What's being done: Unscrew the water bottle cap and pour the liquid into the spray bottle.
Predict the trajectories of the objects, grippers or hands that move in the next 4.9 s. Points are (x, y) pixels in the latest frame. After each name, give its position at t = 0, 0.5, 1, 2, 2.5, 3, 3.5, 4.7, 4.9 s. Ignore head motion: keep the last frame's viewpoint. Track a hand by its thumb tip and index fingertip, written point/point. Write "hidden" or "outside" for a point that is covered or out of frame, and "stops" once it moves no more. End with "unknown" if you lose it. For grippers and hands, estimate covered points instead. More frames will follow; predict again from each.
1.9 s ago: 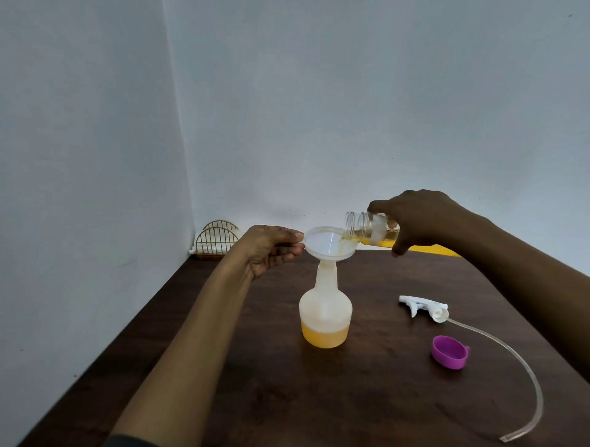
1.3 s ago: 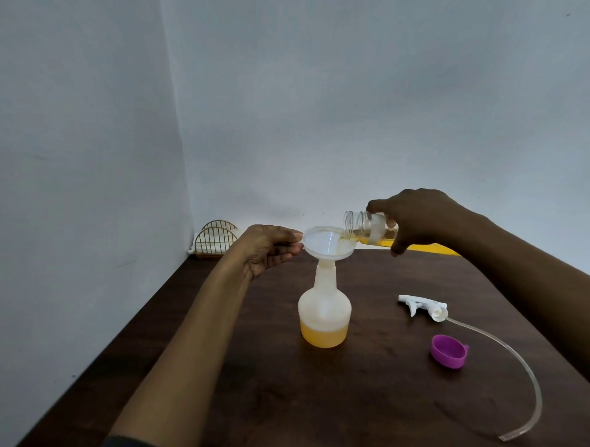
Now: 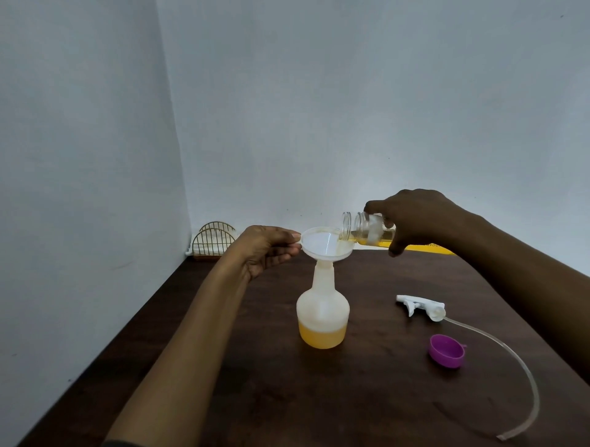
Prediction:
clear plastic water bottle: (399, 229) (399, 228) (398, 228) (398, 227) (398, 227) (398, 226) (397, 225) (410, 240) (414, 250)
right hand: (388, 251)/(364, 208) (390, 250)/(366, 210) (388, 249)/(363, 210) (386, 249)/(363, 210) (387, 249)/(362, 208) (386, 249)/(363, 210) (387, 249)/(364, 209) (384, 257)/(369, 217) (382, 263)/(375, 226)

